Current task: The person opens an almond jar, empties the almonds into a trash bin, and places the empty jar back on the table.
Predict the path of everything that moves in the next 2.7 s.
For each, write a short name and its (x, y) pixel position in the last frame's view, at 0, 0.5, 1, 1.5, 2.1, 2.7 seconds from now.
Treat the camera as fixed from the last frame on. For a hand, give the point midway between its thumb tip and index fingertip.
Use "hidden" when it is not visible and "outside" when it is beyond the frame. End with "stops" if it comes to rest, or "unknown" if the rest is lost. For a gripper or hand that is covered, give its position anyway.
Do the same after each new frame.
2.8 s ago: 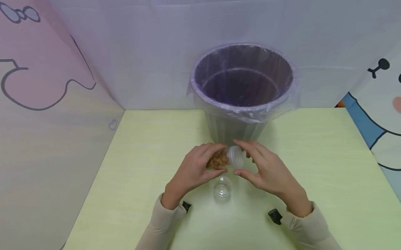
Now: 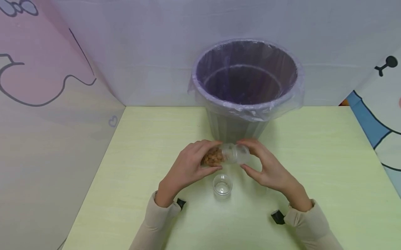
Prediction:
clear plastic almond jar: (217, 156) (214, 153) (207, 144) (199, 136) (196, 111) (196, 81)
translucent round jar lid: (242, 154) (238, 165) (234, 169) stops
left hand: (220, 157) (217, 154) (210, 145) (202, 136) (200, 112) (199, 82)
right hand: (239, 155) (236, 162) (234, 169) (235, 169) (247, 155) (295, 111)

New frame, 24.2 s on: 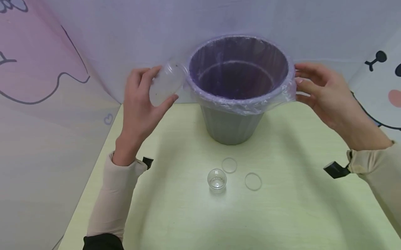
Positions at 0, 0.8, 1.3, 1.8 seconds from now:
clear plastic almond jar: hidden (181, 129) (189, 147) (191, 151)

